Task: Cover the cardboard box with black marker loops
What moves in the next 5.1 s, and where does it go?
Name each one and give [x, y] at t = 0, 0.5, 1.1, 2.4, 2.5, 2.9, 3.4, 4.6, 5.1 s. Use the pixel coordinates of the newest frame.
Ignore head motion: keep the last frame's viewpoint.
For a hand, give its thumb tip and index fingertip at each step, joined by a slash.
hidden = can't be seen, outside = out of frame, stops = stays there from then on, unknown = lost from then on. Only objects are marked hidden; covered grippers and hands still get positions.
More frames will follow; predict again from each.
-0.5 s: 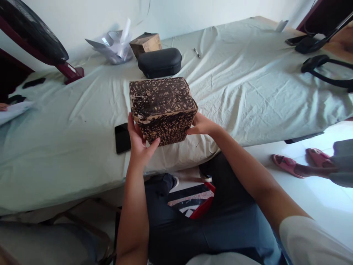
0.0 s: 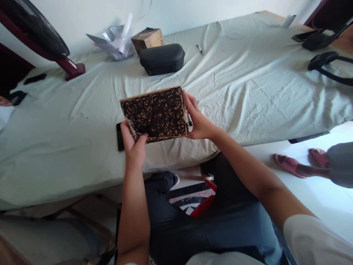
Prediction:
cardboard box with black loops: [156, 116] [157, 113] [162, 108] [148, 115] [148, 115] [147, 116] [148, 116] [144, 128] [155, 127]
black marker pen: [190, 121] [190, 121] hidden [184, 112] [184, 114] [187, 111] [188, 111] [205, 126] [210, 137]
left hand: [146, 135]/[135, 120] [144, 135]/[137, 117] [147, 133]/[133, 110] [154, 135]/[113, 109] [154, 135]/[113, 109] [153, 133]/[114, 110] [154, 133]/[114, 107] [153, 125]/[127, 109] [175, 135]/[145, 110]
right hand: [177, 139]/[180, 90] [178, 136]/[179, 89] [184, 134]/[180, 90] [185, 115]/[186, 113] [185, 117]/[186, 113] [186, 112]/[185, 113] [185, 111]/[186, 114] [192, 120]/[183, 109] [188, 125]/[182, 127]

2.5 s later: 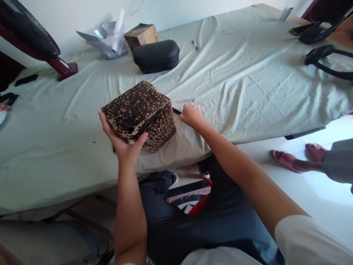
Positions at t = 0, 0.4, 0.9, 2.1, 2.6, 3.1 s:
cardboard box with black loops: [140, 116] [139, 116] [140, 116] [137, 128] [147, 127] [156, 125]
black marker pen: [180, 113] [182, 110] [184, 110] [196, 126] [202, 137] [209, 134]
left hand: [147, 136]/[102, 110] [147, 133]/[103, 111] [147, 133]/[104, 108] [146, 126]/[119, 110] [168, 135]/[136, 111] [176, 140]/[151, 113]
right hand: [181, 115]/[182, 112] [181, 111]/[181, 112] [181, 109]/[182, 113] [182, 120]/[173, 108] [180, 126]/[173, 127] [183, 124]/[181, 120]

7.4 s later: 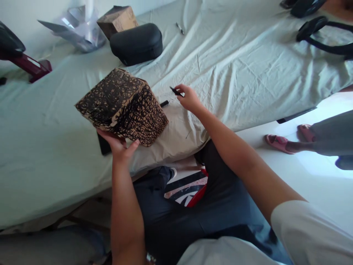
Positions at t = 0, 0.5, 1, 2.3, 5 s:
cardboard box with black loops: [124, 108] [124, 110] [124, 110] [125, 110] [141, 111]
black marker pen: [178, 93] [176, 102] [172, 107] [181, 107] hidden
left hand: [141, 144]/[100, 119] [137, 146]/[102, 122] [138, 146]/[102, 121] [137, 141]/[102, 118] [132, 125]/[140, 123]
right hand: [179, 98]/[173, 89] [180, 104]/[171, 102] [166, 109]/[163, 105] [170, 79]/[172, 95] [157, 103]/[142, 77]

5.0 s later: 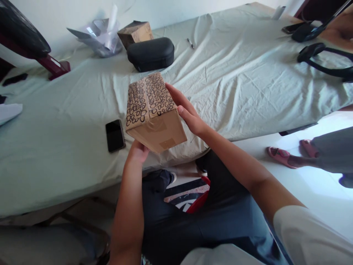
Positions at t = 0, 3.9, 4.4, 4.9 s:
cardboard box with black loops: [153, 113] hidden [142, 138] [155, 109]
right hand: [173, 107]/[160, 83] [172, 112]/[160, 89] [167, 125]/[152, 129] [174, 128]/[166, 88]

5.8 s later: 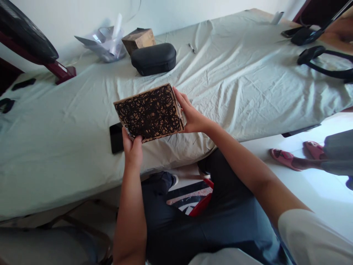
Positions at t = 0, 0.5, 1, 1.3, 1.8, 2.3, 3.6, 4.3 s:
cardboard box with black loops: [150, 113] [149, 118] [151, 115] [148, 116] [142, 117] [147, 115] [146, 109] [143, 114]
right hand: [172, 137]/[171, 87] [172, 140]/[170, 87] [172, 136]/[168, 88] [170, 138]/[168, 89] [165, 135]/[169, 83] [164, 132]/[166, 85] [163, 129]/[174, 83] [163, 137]/[167, 88]

